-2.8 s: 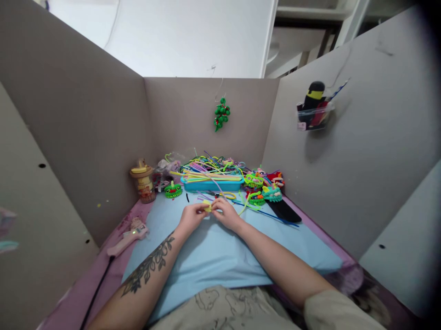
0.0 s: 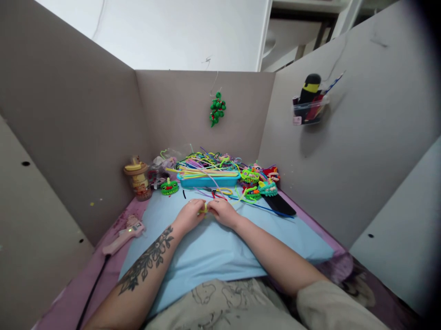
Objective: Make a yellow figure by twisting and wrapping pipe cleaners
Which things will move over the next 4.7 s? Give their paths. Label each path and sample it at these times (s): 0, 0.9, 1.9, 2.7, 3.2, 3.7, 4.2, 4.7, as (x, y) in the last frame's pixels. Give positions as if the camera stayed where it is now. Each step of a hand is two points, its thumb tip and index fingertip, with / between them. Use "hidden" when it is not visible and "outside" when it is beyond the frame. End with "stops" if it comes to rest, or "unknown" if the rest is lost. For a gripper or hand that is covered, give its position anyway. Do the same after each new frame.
yellow and lilac pipe cleaner figure: (205, 208) (197, 204) (206, 206) (204, 204) (199, 201) (200, 201) (196, 198) (191, 200)
left hand: (203, 215)/(206, 213) (195, 206)/(197, 206) (202, 209)/(209, 205) (201, 209)/(208, 198) (198, 206)/(202, 195) (198, 205)/(202, 195) (196, 204)/(198, 193) (192, 204)/(194, 197)
right hand: (211, 210)/(207, 211) (223, 194)/(219, 195) (210, 203)/(212, 200) (210, 203)/(209, 202) unknown

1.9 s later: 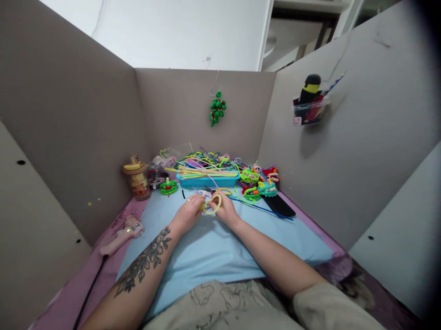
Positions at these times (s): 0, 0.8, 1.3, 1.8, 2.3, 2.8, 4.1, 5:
yellow and lilac pipe cleaner figure: (205, 206) (203, 203) (197, 200) (199, 201) (195, 198) (190, 200) (194, 197) (195, 199)
left hand: (201, 209)/(207, 205) (199, 209)/(207, 198) (197, 206)/(201, 195) (197, 205)/(201, 194) (195, 203)/(197, 193) (191, 204)/(193, 197) (193, 202)/(196, 190) (196, 204)/(196, 193)

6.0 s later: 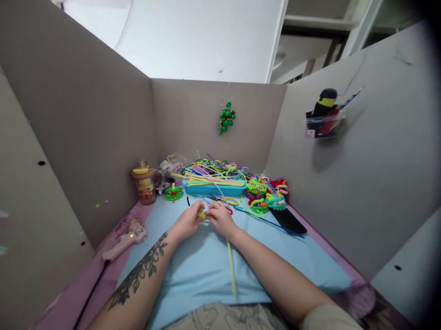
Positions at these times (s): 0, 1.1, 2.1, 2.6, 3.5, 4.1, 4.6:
yellow and lilac pipe cleaner figure: (203, 215) (198, 207) (203, 219) (200, 211) (202, 218) (201, 222) (210, 204)
left hand: (201, 218)/(205, 211) (201, 211)/(198, 198) (204, 222)/(207, 214) (201, 217)/(203, 204) (204, 223)/(206, 213) (199, 226)/(203, 216) (202, 213)/(203, 205)
right hand: (207, 215)/(204, 217) (217, 210)/(206, 205) (211, 209)/(210, 210) (209, 217)/(206, 217) (208, 215)/(208, 213) (207, 219)/(205, 221) (214, 206)/(213, 211)

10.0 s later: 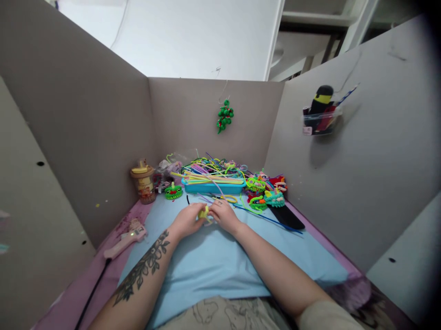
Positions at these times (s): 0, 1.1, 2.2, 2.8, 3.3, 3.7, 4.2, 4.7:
yellow and lilac pipe cleaner figure: (205, 214) (200, 209) (205, 209) (206, 210) (205, 206) (201, 197) (184, 191) (201, 202)
left hand: (204, 219)/(208, 211) (194, 212)/(196, 213) (201, 216)/(205, 214) (202, 216)/(207, 212) (203, 212)/(204, 212) (201, 205)/(201, 205) (191, 196)/(188, 199) (204, 209)/(202, 198)
right hand: (208, 212)/(208, 213) (223, 200)/(219, 201) (215, 203)/(215, 206) (213, 204)/(212, 206) (211, 210)/(209, 211) (210, 208)/(211, 204) (210, 220)/(209, 221) (205, 212)/(207, 205)

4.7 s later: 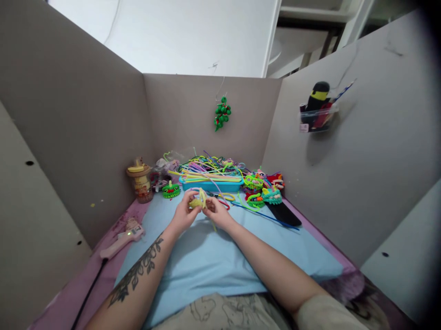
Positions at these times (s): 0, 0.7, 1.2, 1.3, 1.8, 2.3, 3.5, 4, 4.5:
left hand: (201, 207)/(199, 196) (198, 209)/(202, 202) (197, 207)/(200, 203) (195, 203)/(197, 200) (195, 203)/(193, 200) (203, 209)/(201, 206) (205, 209)/(200, 207) (205, 209)/(201, 208) (206, 210)/(203, 205)
right hand: (202, 210)/(204, 203) (210, 202)/(210, 201) (210, 203)/(209, 201) (212, 204)/(209, 203) (214, 202)/(211, 199) (208, 207)/(206, 209) stops

